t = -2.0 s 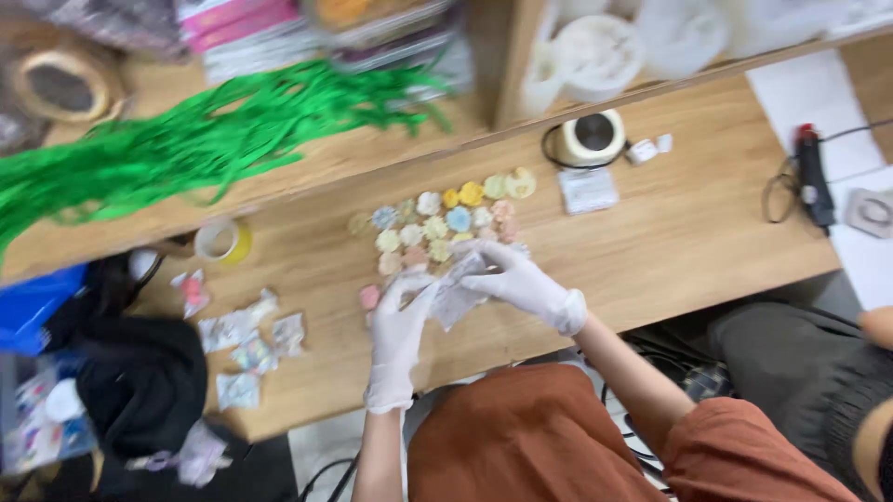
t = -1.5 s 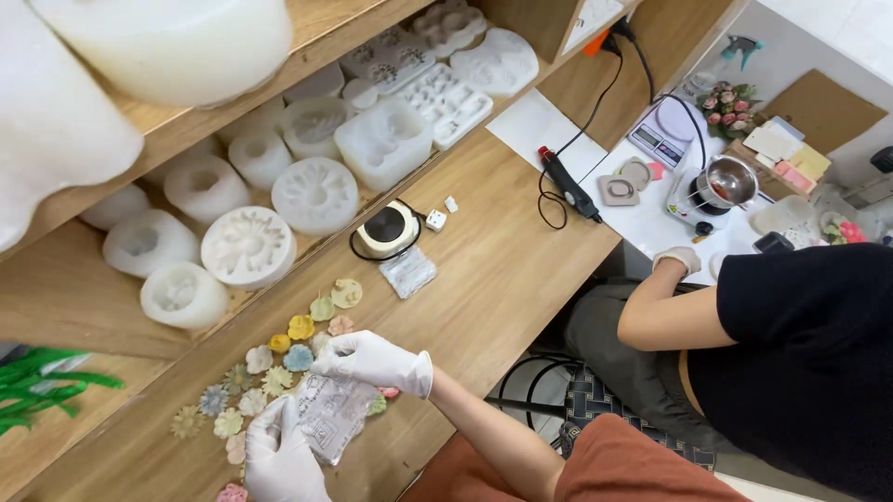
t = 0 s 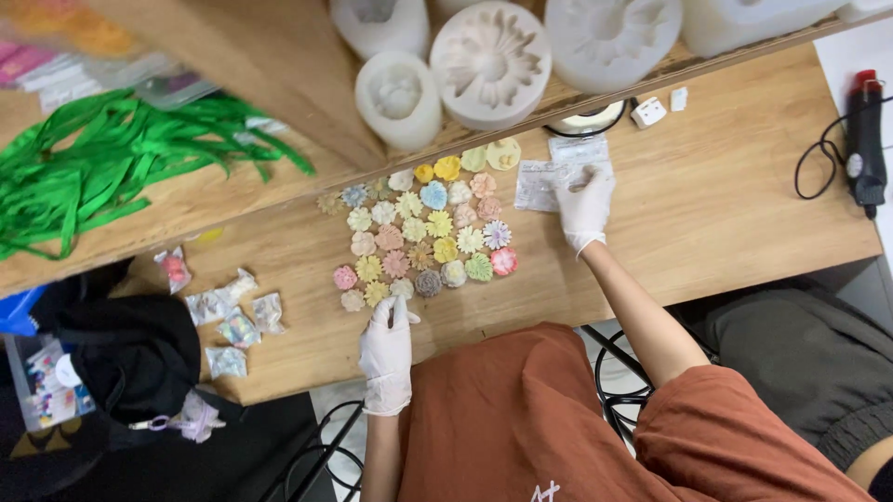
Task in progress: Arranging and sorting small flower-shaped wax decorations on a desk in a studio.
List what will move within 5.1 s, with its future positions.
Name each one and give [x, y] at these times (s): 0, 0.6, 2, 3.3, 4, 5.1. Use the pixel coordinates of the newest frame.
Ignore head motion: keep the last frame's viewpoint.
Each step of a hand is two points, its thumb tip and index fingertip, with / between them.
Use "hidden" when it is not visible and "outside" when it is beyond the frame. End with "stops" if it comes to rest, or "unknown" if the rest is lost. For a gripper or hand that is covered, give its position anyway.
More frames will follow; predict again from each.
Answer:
clear plastic bag with printed label: [544, 185] [575, 165] [570, 162] [485, 169] stops
clear plastic bag with printed label: [226, 363] [226, 363] [226, 363] [226, 363] hidden [301, 320]
left hand: [400, 302]/[403, 301] [391, 315]/[396, 311] [405, 310]/[407, 311] [297, 352]/[289, 351] [246, 337]/[218, 319] [274, 314]/[298, 303]
right hand: [551, 185]/[583, 168] [602, 156]/[605, 150] [549, 182]/[555, 149] [547, 207]/[556, 196] [468, 264]/[477, 256] [249, 345]/[235, 314]

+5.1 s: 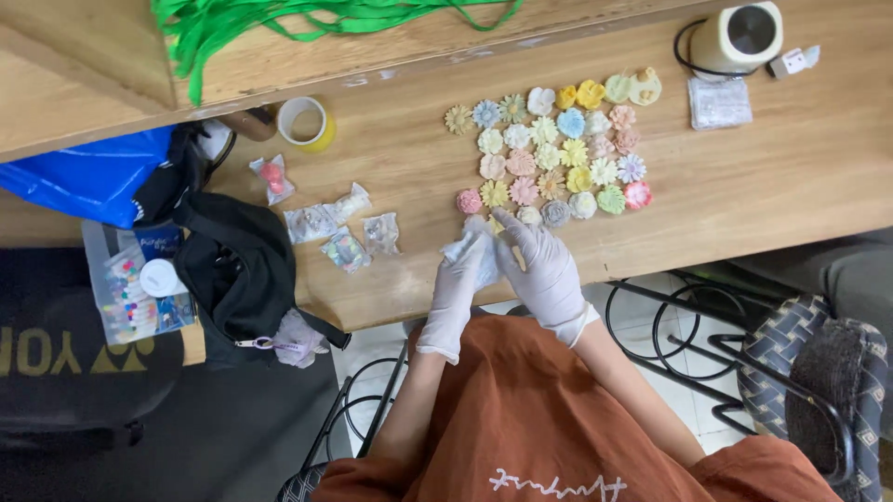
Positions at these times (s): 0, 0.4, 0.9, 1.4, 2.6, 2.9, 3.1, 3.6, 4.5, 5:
clear plastic bag with printed label: [472, 255] [485, 243] [504, 245] [523, 237] [489, 212] [481, 215] [486, 220] [481, 244] [482, 267] [504, 259]
blue star-shaped wax flower: hidden hidden hidden hidden [492, 211] [471, 200] [489, 206] [492, 261] [630, 146] [639, 141]
left hand: [474, 237]/[486, 232] [487, 233]/[495, 222] [481, 239]/[488, 231] [503, 194]/[547, 208] [496, 208]/[460, 100] [489, 198]/[442, 96] [505, 203]/[466, 97] [522, 192]/[479, 117] [572, 200]/[522, 160] [622, 189]/[569, 141]
right hand: [500, 253]/[499, 213] [520, 247]/[523, 222] [557, 232]/[563, 226] [583, 274]/[562, 236] [560, 187]/[530, 180] [551, 209]/[519, 199] [539, 221]/[501, 193] [520, 227]/[479, 210] [661, 130]/[661, 122] [664, 143]/[680, 115]

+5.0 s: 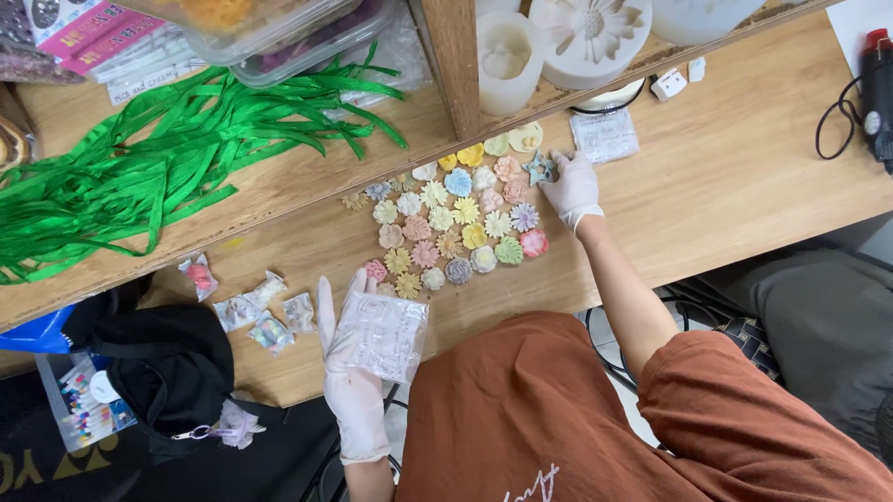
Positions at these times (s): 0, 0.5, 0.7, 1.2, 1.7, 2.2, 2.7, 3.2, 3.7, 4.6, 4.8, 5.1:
clear plastic bag with printed label: [382, 336] [386, 334] [389, 336] [394, 333] [417, 281] [398, 286] [346, 293] [296, 318] [291, 326] [371, 295] [406, 288] [436, 279]
left hand: [352, 333]/[323, 278] [357, 325]/[334, 275] [360, 324]/[337, 275] [367, 327]/[345, 271] [367, 265]/[364, 237] [365, 263]/[363, 251] [306, 286]/[320, 282] [245, 311]/[252, 315] [241, 317]/[260, 327] [347, 292]/[345, 280] [377, 281]/[376, 269] [409, 255]/[416, 246]
right hand: [541, 182]/[552, 151] [534, 173]/[550, 149] [532, 172]/[549, 150] [530, 175]/[546, 151] [505, 174]/[486, 178] [394, 250]/[400, 255] [343, 256]/[354, 260] [299, 265]/[305, 279] [285, 275]/[293, 286] [392, 243]/[382, 251] [414, 248]/[415, 252] [427, 239]/[437, 246]

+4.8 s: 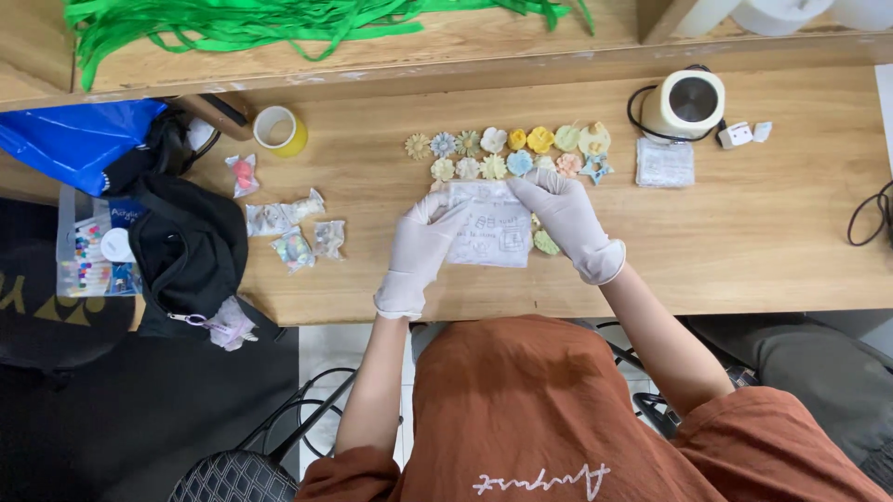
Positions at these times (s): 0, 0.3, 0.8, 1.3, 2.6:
clear plastic bag with printed label: [490, 226] [527, 223] [561, 216] [584, 153] [612, 196]
left hand: [465, 209]/[465, 200] [508, 193]/[512, 189] [522, 194]/[527, 187] [584, 178]/[574, 165] [606, 171]/[602, 168]
right hand: [514, 188]/[510, 194] [541, 178]/[544, 190] [577, 164]/[580, 176] [591, 174]/[590, 164] [619, 164]/[612, 166]

